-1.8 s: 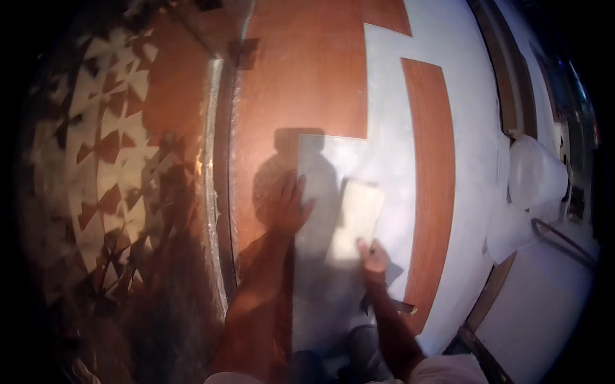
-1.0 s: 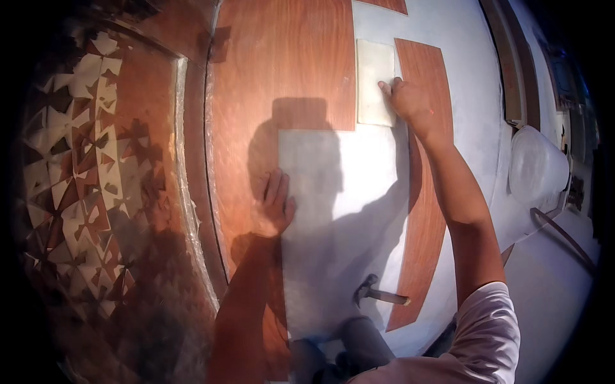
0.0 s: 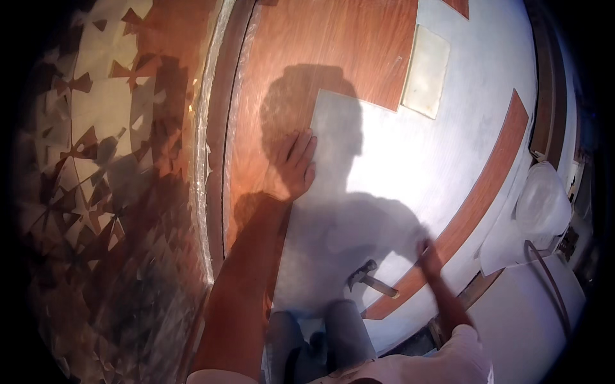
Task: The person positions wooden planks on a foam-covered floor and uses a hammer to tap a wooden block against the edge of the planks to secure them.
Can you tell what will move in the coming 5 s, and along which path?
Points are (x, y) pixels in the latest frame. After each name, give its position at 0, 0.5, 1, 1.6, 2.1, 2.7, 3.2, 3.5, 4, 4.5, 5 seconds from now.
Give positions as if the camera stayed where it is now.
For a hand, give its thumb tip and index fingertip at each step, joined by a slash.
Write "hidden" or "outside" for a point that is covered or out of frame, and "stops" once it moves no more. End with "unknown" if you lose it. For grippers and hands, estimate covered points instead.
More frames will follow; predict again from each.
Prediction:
cream rectangular tapping block: (426, 72) (426, 72) (426, 72) (426, 72) (426, 72) (426, 72) (430, 119) (373, 219) (317, 245) (360, 251) (389, 244)
claw hammer: (373, 282) (379, 285) (474, 154) (465, 133) (461, 128) (445, 116) (439, 158) (371, 268) (314, 296) (360, 295) (389, 276)
left hand: (312, 163)/(315, 140) (309, 159)/(313, 138) (312, 162)/(316, 139) (313, 164)/(314, 140) (314, 165)/(314, 140) (311, 162)/(313, 141) (312, 159)/(314, 138) (314, 148)/(317, 131) (271, 237)/(262, 225) (276, 241)/(266, 226) (309, 138)/(302, 114)
right hand: (418, 243)/(422, 247) (375, 286)/(379, 279) (473, 128)/(472, 134) (459, 106)/(461, 113) (459, 102)/(459, 109) (453, 87)/(456, 91) (458, 101)/(456, 98) (402, 222)/(407, 218) (348, 229)/(353, 221) (379, 246)/(383, 241) (400, 246)/(406, 249)

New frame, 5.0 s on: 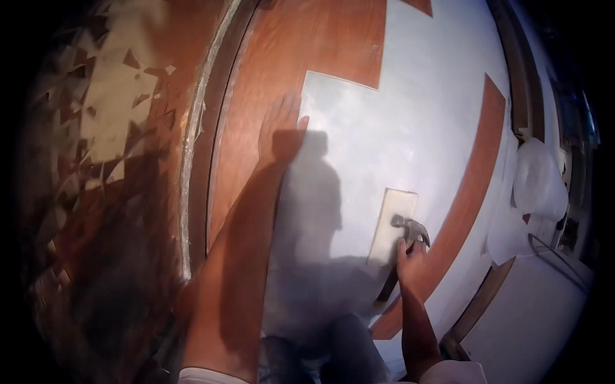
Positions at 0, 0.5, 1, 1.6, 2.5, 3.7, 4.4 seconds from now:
left hand: (302, 123)/(295, 99) (305, 123)/(306, 97) (304, 125)/(303, 103) (301, 126)/(301, 104) (305, 130)/(307, 107) (300, 127)/(301, 105) (298, 131)/(300, 109)
right hand: (404, 241)/(411, 246) (391, 84)/(407, 81) (362, 60)/(370, 71) (361, 64)/(382, 71) (360, 61)/(381, 79) (359, 54)/(379, 65) (381, 73)/(392, 80)

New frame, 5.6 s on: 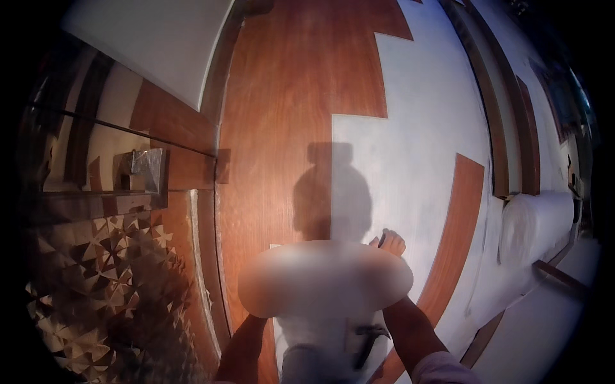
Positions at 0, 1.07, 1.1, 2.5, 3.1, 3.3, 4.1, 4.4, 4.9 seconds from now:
left hand: (277, 282)/(268, 269) (306, 100)/(285, 91) (306, 100)/(286, 90) (335, 119)/(336, 107) (328, 116)/(330, 102) (329, 116)/(332, 102) (330, 123)/(332, 109) (328, 121)/(331, 108) (334, 125)/(336, 112)
right hand: (378, 240)/(387, 231) (379, 264)/(388, 256) (378, 265)/(387, 257) (371, 90)/(387, 100) (375, 82)/(387, 87) (360, 80)/(357, 69) (355, 90)/(344, 70) (356, 91)/(344, 73) (358, 85)/(345, 66)

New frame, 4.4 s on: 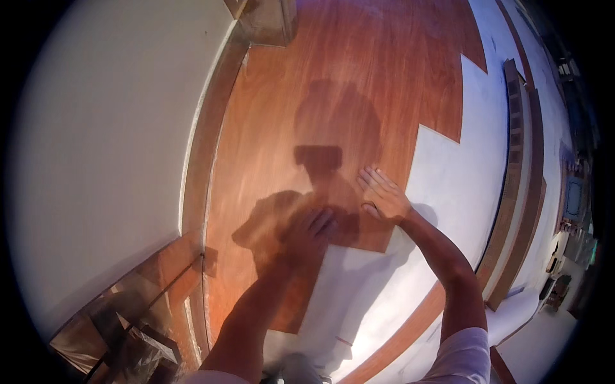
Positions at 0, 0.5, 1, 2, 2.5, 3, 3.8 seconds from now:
left hand: (325, 235)/(333, 221) (329, 243)/(336, 228) (325, 240)/(333, 225) (315, 224)/(320, 206) (324, 237)/(330, 218) (323, 342)/(326, 328) (324, 333)/(323, 324)
right hand: (366, 206)/(361, 179) (372, 198)/(366, 171) (368, 195)/(361, 171) (321, 313)/(325, 300) (321, 309)/(327, 296) (323, 310)/(329, 298) (326, 312)/(332, 300)

